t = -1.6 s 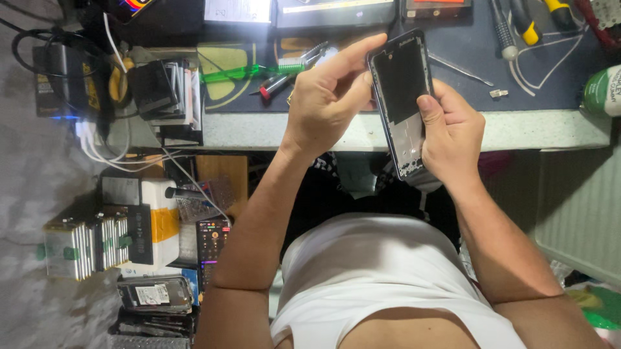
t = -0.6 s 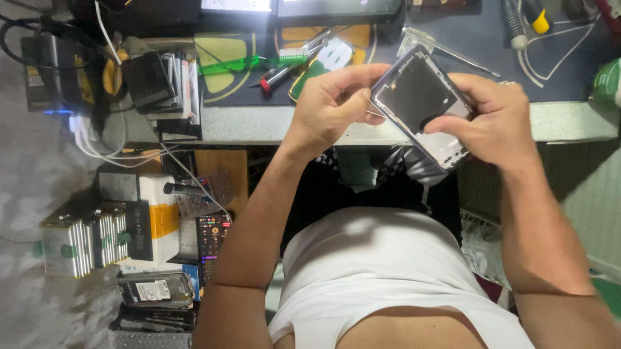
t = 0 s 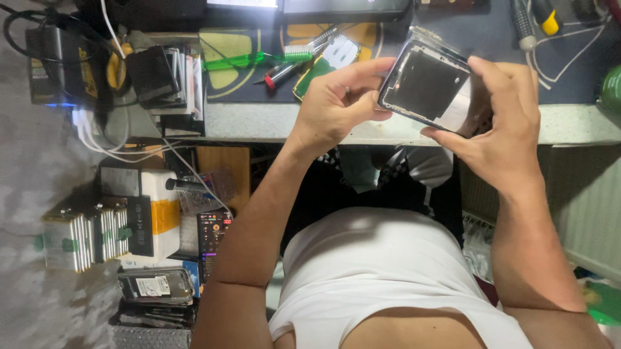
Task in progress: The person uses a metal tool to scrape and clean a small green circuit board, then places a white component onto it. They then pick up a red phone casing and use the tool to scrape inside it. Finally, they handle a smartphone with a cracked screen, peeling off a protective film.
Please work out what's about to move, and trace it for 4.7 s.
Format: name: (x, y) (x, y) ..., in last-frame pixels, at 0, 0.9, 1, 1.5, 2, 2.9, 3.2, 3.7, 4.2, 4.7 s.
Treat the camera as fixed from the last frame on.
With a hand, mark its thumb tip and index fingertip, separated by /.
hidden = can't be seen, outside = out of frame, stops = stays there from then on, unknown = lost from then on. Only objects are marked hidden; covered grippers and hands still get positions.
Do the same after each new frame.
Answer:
smartphone body with exposed frame and battery: (435, 91) (427, 116) (427, 116) (437, 104) (443, 63) (422, 64) (412, 71) (404, 75) (394, 81) (390, 85)
left hand: (386, 101)/(394, 63) (379, 95)/(391, 80) (380, 94)/(389, 85) (376, 88)/(393, 79) (369, 95)/(383, 74) (386, 112)/(394, 81) (387, 106)/(396, 86) (383, 101)/(389, 80) (372, 88)/(352, 15) (352, 74)/(354, 40)
right hand: (425, 131)/(473, 65) (431, 144)/(453, 85) (433, 145)/(452, 85) (449, 125)/(454, 73) (446, 100)/(530, 30) (414, 64)/(455, 19) (410, 62)/(443, 19) (403, 69)/(434, 26) (379, 102)/(417, 30) (372, 125)/(408, 41)

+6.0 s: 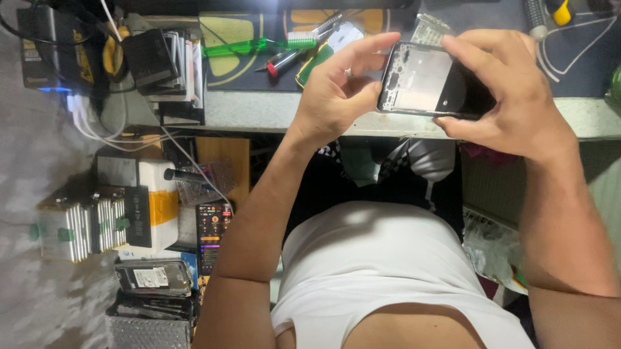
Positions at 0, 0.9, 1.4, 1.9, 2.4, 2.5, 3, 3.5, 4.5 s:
smartphone body with exposed frame and battery: (439, 81) (443, 96) (453, 53) (395, 63) (299, 80) (313, 73) (444, 47) (423, 36) (394, 56)
left hand: (380, 89)/(393, 35) (381, 77)/(396, 60) (366, 65)/(380, 37) (325, 112)/(336, 90) (253, 146)/(252, 125) (269, 134)/(270, 107) (386, 96)/(402, 62) (385, 80)/(393, 41) (366, 62)/outside
right hand: (442, 121)/(447, 44) (447, 132)/(446, 65) (464, 94)/(549, 7) (411, 33)/(450, 2) (292, 35)/outside (311, 22)/outside outside (402, 59)/outside (406, 124)/(424, 56)

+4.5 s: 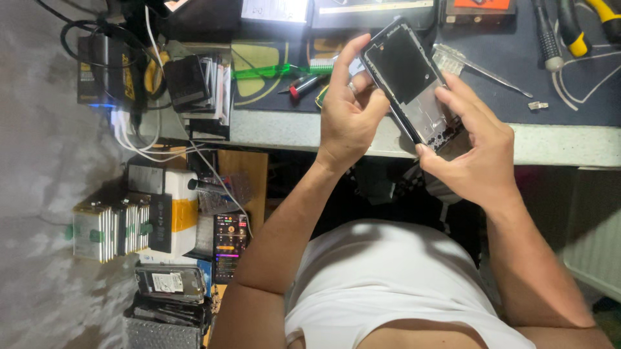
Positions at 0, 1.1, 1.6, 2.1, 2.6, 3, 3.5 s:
smartphone body with exposed frame and battery: (411, 87) (469, 50) (477, 49) (473, 44) (477, 39) (477, 44) (478, 46)
dark phone back cover: hidden (410, 89) (412, 91) (392, 101) stops
left hand: (386, 91)/(366, 36) (379, 89)/(365, 38) (375, 86)/(361, 39) (372, 89)/(358, 42) stops
right hand: (422, 148)/(440, 89) (530, 79)/(500, 61) (536, 79)/(505, 61) (533, 75)/(507, 57) (535, 68)/(509, 49) (537, 64)/(506, 52) (544, 63)/(509, 48)

